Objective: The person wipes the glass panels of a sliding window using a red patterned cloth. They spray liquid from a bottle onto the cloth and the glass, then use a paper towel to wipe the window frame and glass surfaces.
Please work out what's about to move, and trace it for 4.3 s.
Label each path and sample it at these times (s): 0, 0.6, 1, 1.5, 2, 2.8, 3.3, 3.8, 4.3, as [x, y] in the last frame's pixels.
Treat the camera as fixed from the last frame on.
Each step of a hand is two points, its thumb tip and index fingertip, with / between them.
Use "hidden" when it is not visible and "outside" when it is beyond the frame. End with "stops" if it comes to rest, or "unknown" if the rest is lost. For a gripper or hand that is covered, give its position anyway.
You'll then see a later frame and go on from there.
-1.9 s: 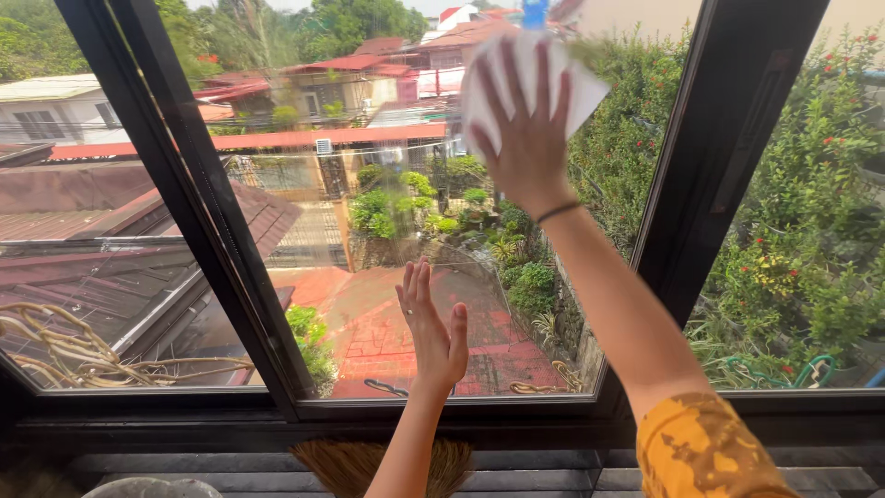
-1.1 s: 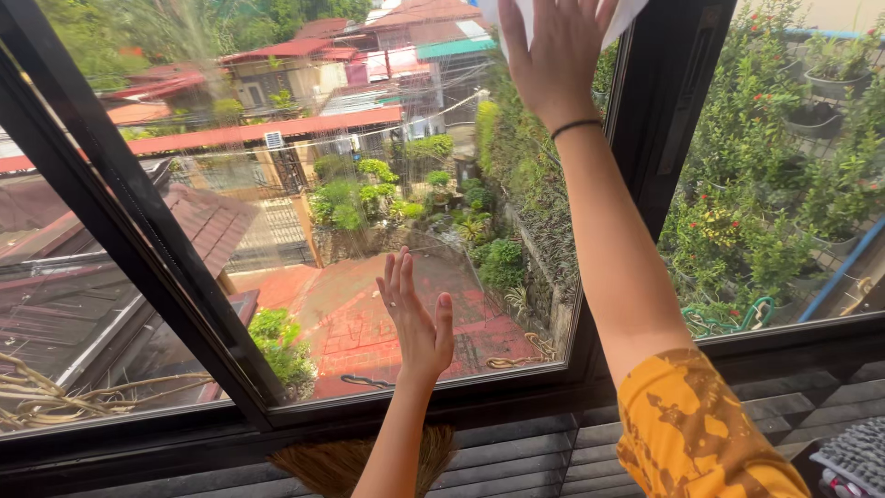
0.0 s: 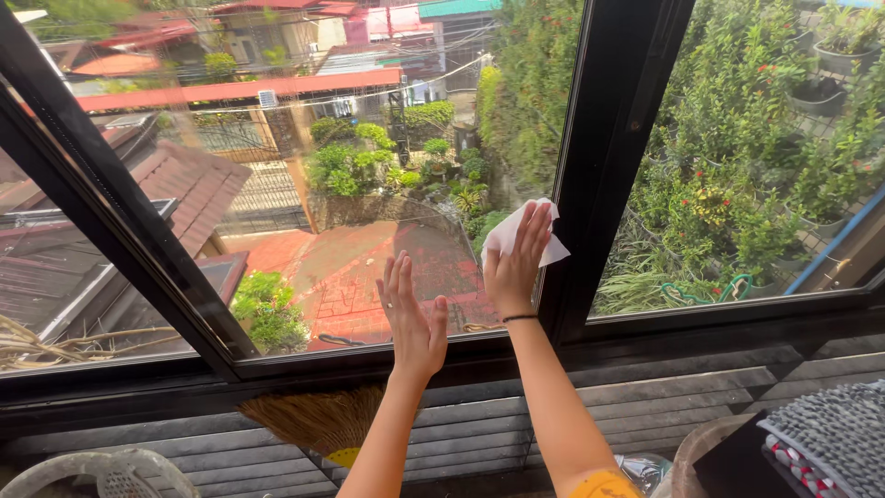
white paper towel: [526, 238] [453, 263] [413, 185] [350, 339] [180, 164] [101, 157] [241, 354] [254, 297] [255, 344]
left hand: [439, 297]/[404, 258] [412, 337]/[369, 305] [358, 366]/[311, 340] [250, 387]/[200, 362] [140, 352]/[107, 331] [129, 357]/[134, 335] [122, 388]/[123, 364] [161, 370]/[159, 346] [191, 396]/[175, 373]
right hand: [490, 231]/[535, 194] [438, 279]/[421, 246] [397, 215]/[378, 182] [352, 348]/[320, 333] [172, 196]/[138, 151] [96, 197]/[57, 154] [240, 370]/[208, 352] [257, 306]/[217, 296] [267, 341]/[228, 339]

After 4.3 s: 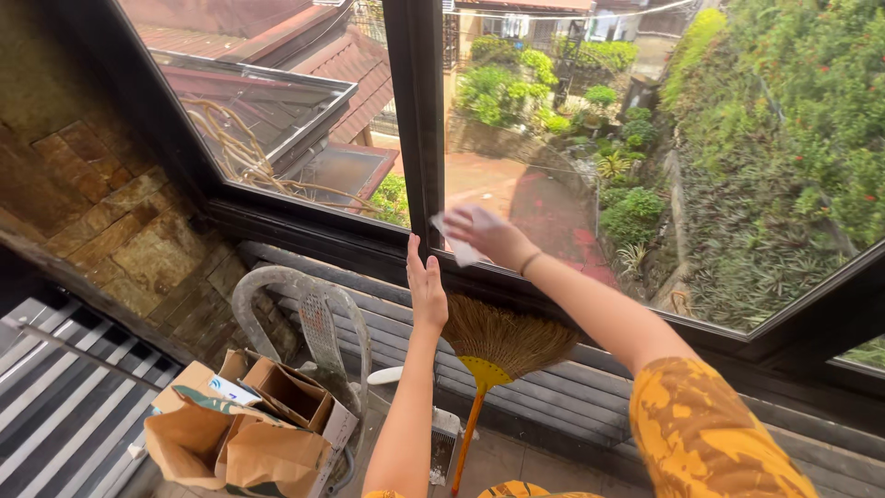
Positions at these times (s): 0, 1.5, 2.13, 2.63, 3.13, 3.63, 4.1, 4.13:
white paper towel: [467, 232] [616, 253] [665, 193] [695, 286] outside [759, 297] [643, 286] [626, 283]
left hand: [429, 258]/[414, 235] [536, 287]/[504, 258] [566, 274]/[534, 243] [596, 257]/[565, 218] [616, 243]/[592, 200] [586, 257]/[564, 214] [475, 259]/[455, 225] [467, 259]/[446, 226]
right hand: [477, 234]/[448, 221] [610, 265]/[583, 240] [654, 224]/[640, 185] [657, 273]/[703, 254] outside [765, 281]/[800, 298] [654, 274]/[670, 294] [635, 270]/[647, 284]

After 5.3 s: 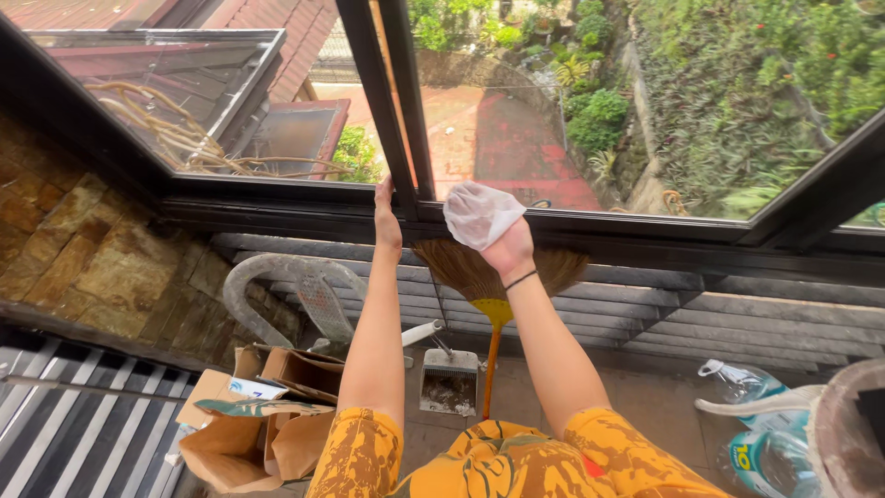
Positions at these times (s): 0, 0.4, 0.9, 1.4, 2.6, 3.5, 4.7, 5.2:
white paper towel: [480, 214] [690, 227] outside outside hidden hidden hidden outside
left hand: [379, 187]/[396, 173] [532, 194]/[506, 164] [874, 198]/outside outside outside outside outside outside
right hand: [501, 194]/[469, 183] [724, 216]/[698, 190] outside outside unknown

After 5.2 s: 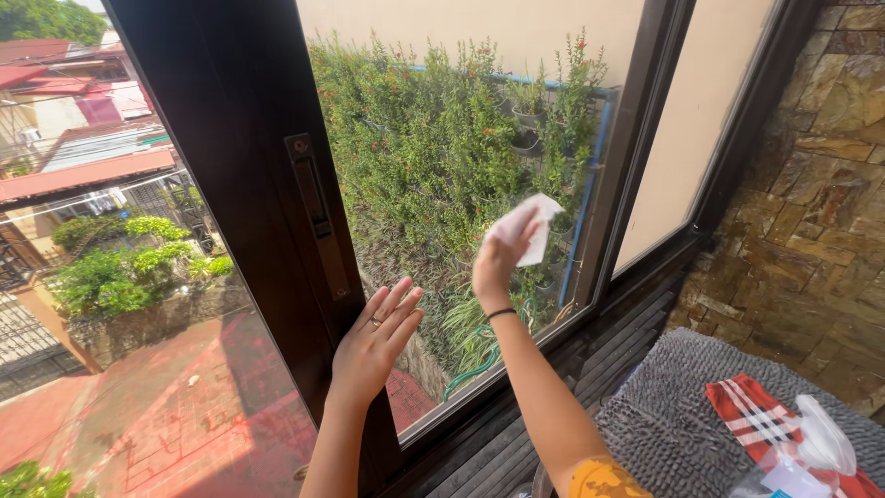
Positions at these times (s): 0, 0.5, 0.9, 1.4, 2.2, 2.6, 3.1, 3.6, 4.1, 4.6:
white paper towel: [527, 228] [585, 168] [472, 229] [393, 144] [528, 236] [522, 160] outside [630, 131] [684, 54] [602, 266]
left hand: [405, 325]/[417, 308] [401, 327]/[411, 312] [377, 322]/[404, 293] [379, 332]/[352, 313] [387, 323]/[383, 293] [449, 310]/[450, 280] [566, 274]/[576, 241] [594, 283]/[604, 249] [589, 275]/[596, 240] [591, 300]/[599, 262]
right hand: [503, 226]/[532, 205] [563, 160]/[588, 143] [445, 243]/[468, 201] [361, 200]/[356, 163] [503, 228]/[531, 207] [485, 182]/[513, 137] outside [605, 120]/[620, 107] [659, 54]/[668, 39] [610, 235]/[600, 246]

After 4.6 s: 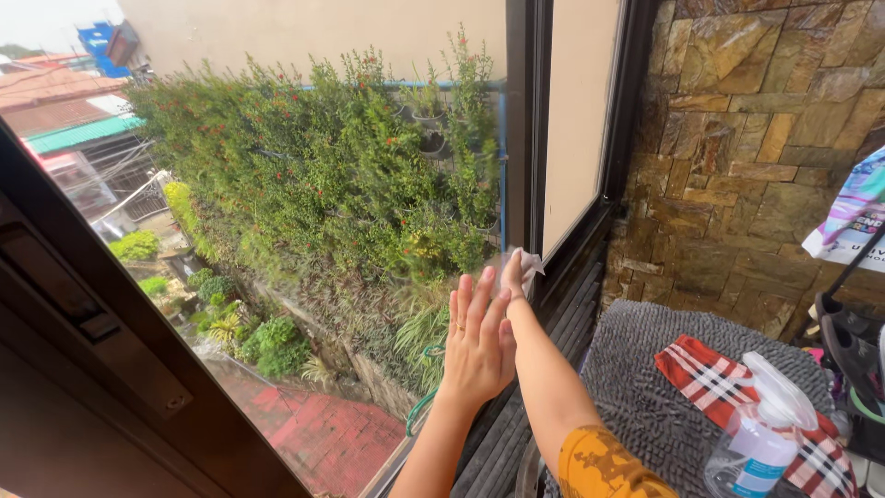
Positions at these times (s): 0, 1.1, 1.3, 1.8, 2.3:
white paper towel: [521, 268] [521, 102] [513, 94] [512, 277] [481, 215]
left hand: [504, 325]/[501, 289] [480, 336]/[473, 306] [476, 338]/[467, 308] [472, 361]/[465, 330] [432, 396]/[417, 369]
right hand: [521, 237]/[515, 249] [495, 96]/[496, 97] [495, 110]/[513, 88] [503, 253]/[509, 252] [446, 200]/[475, 176]

